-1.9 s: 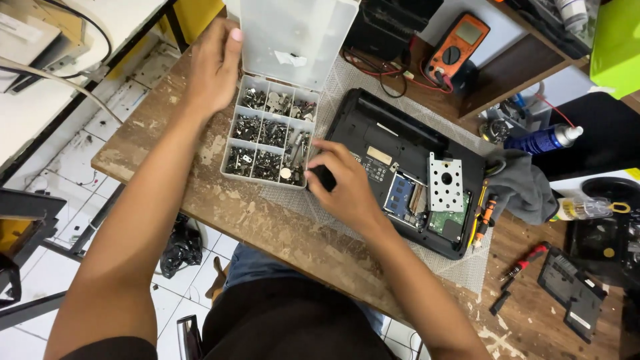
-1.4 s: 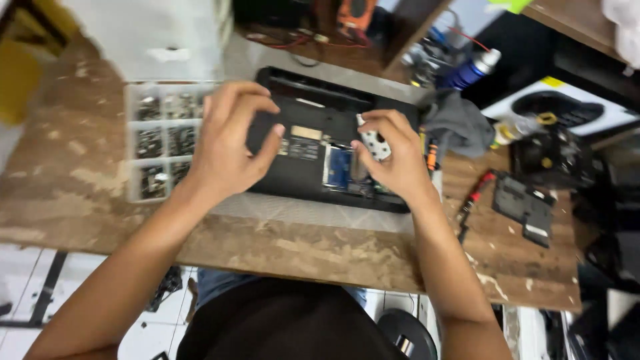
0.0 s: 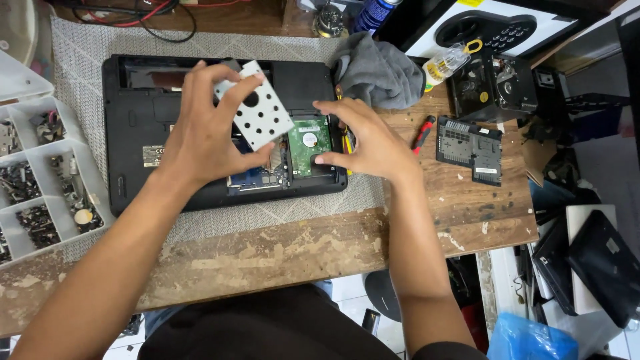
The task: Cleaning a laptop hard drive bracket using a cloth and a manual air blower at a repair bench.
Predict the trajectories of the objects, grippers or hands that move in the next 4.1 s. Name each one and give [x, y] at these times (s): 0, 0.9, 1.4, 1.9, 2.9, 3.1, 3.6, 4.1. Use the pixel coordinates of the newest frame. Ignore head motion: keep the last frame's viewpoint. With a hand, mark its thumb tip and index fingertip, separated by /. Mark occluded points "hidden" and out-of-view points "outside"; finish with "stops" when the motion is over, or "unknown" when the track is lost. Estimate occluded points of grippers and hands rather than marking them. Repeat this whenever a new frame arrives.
perforated metal hard drive bracket: [258, 107] [263, 112] [271, 113] [266, 124] [251, 111] [252, 110] [242, 99] [237, 98]
gray and yellow microfiber cloth: [378, 72] [378, 72] [378, 72] [378, 72] [426, 80] [457, 87] [367, 126] [374, 111]
left hand: [275, 139]/[258, 77] [214, 102]/[273, 102] [212, 105]/[277, 97] [284, 165]/[293, 111] [264, 132]/[264, 98] [260, 127]/[261, 98] [213, 100]/[249, 81] [190, 95]/[261, 93]
right hand: [317, 164]/[315, 107] [314, 124]/[311, 111] [320, 113]/[320, 113] [312, 129]/[311, 130] [492, 78]/[489, 88] [521, 78]/[521, 92] [321, 126]/[334, 110] [344, 124]/[335, 76]

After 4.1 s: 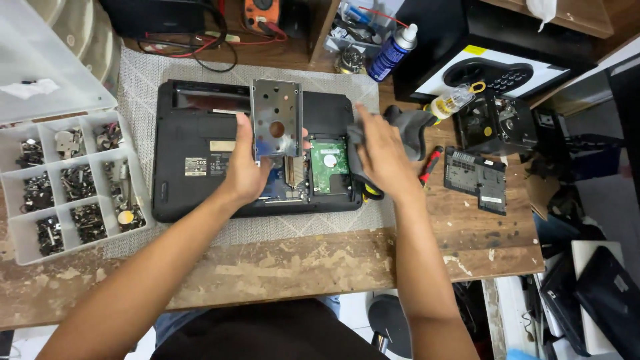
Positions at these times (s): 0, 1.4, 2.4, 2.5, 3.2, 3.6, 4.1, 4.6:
perforated metal hard drive bracket: [277, 120] [303, 144] [302, 153] [302, 154] [301, 156] [300, 156] [306, 157] [319, 168]
gray and yellow microfiber cloth: [390, 138] [360, 152] [357, 156] [355, 155] [358, 155] [355, 162] [353, 164] [342, 174]
left hand: [237, 115]/[296, 118] [311, 160]/[298, 106] [298, 132]/[321, 127] [302, 135]/[326, 137] [308, 137]/[324, 136] [302, 137]/[320, 128] [305, 151]/[316, 130] [326, 186]/[326, 126]
right hand: [362, 148]/[357, 107] [318, 168]/[318, 170] [339, 148]/[339, 137] [337, 148]/[333, 138] [330, 148]/[324, 145] [339, 149]/[340, 144] [336, 152]/[337, 145] [346, 145]/[340, 131]

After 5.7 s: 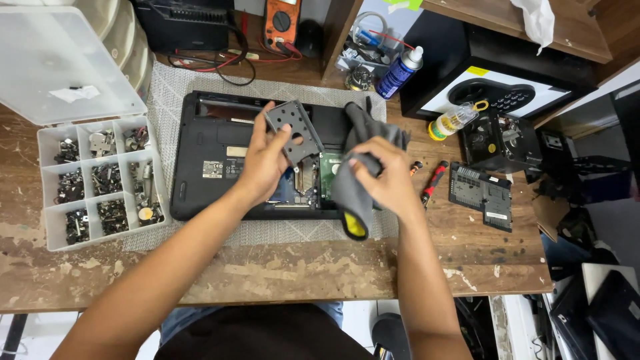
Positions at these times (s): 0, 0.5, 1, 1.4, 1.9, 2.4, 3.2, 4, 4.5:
perforated metal hard drive bracket: [295, 131] [280, 133] stops
gray and yellow microfiber cloth: [360, 170] [372, 167] [373, 165] [373, 166] [370, 166] [368, 167] [368, 167] [368, 168] [381, 128]
left hand: [285, 126]/[269, 102] [262, 146]/[227, 117] outside outside outside outside outside outside/[537, 356] [362, 216]/[375, 212]
right hand: [350, 164]/[349, 156] [375, 145]/[376, 138] [382, 143]/[380, 138] [379, 142]/[381, 137] [374, 146]/[376, 140] [372, 146]/[373, 141] stops

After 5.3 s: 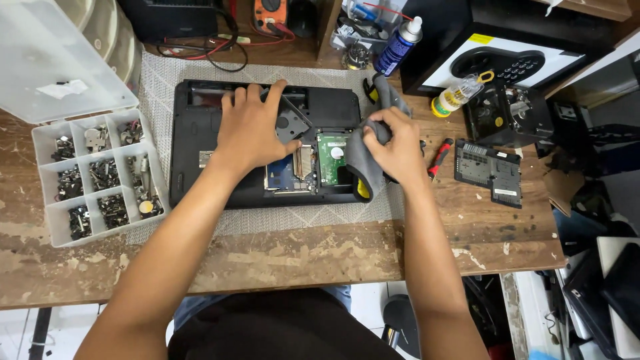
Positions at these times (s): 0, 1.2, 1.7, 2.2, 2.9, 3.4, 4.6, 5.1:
perforated metal hard drive bracket: [291, 122] [322, 151] [324, 174] [309, 151] [318, 119] [322, 127] [311, 115] [310, 112]
gray and yellow microfiber cloth: [368, 145] [375, 138] [357, 137] [358, 147] [363, 141] [364, 134] [357, 146] [351, 151]
left hand: [295, 146]/[282, 81] [302, 139]/[345, 151] [316, 141]/[322, 189] [285, 133]/[317, 163] [285, 109]/[316, 113] [310, 118]/[311, 122] [295, 106]/[296, 114] [294, 106]/[293, 113]
right hand: [365, 128]/[366, 123] [383, 121]/[377, 111] [353, 144]/[345, 137] [358, 157]/[349, 154] [365, 122]/[362, 110] [369, 116]/[368, 103] [358, 135]/[359, 126] [339, 152]/[338, 145]

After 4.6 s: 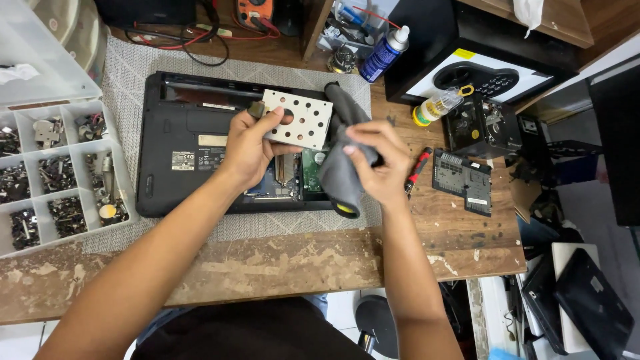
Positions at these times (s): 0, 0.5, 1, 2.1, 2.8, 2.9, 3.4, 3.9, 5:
perforated metal hard drive bracket: [297, 119] [296, 116] [289, 105] [307, 137] [304, 138] [295, 126] [275, 107] [272, 106] [311, 146]
gray and yellow microfiber cloth: [344, 155] [338, 160] [339, 160] [343, 149] [339, 148] [332, 152] [332, 155] [329, 158] [346, 148]
left hand: [280, 109]/[280, 117] [279, 109]/[278, 115] [263, 103]/[272, 103] [319, 143]/[316, 123] [307, 131]/[307, 134] [296, 120]/[295, 123] [271, 95]/[270, 99] [266, 97]/[266, 94] [312, 138]/[316, 135]
right hand: [344, 144]/[346, 135] [325, 161]/[325, 153] [327, 158]/[327, 149] [340, 136]/[341, 124] [332, 139]/[332, 128] [317, 151]/[317, 142] [326, 158]/[323, 149] [316, 163]/[312, 155] [347, 130]/[348, 119]

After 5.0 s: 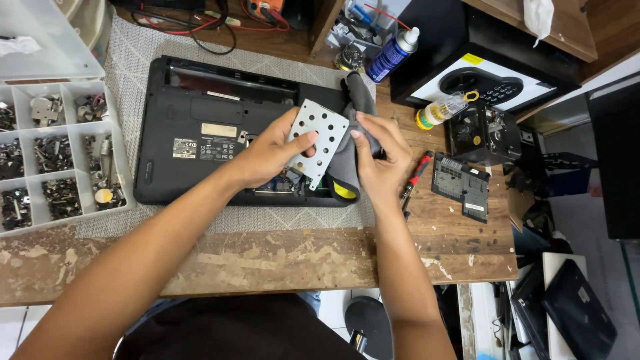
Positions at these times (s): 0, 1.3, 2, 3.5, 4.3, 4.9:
perforated metal hard drive bracket: [317, 141] [285, 99] [310, 116] [309, 116] [320, 125] [310, 117]
gray and yellow microfiber cloth: [351, 145] [329, 154] [333, 152] [349, 154] [348, 154] [347, 146]
left hand: [318, 133]/[323, 130] [277, 100]/[277, 86] [307, 126]/[300, 113] [322, 149]/[300, 87] [312, 156]/[315, 113] [319, 146]/[298, 95]
right hand: [353, 128]/[355, 116] [329, 141]/[326, 132] [337, 132]/[336, 123] [349, 138]/[348, 127] [311, 156]/[308, 152] [346, 131]/[344, 120]

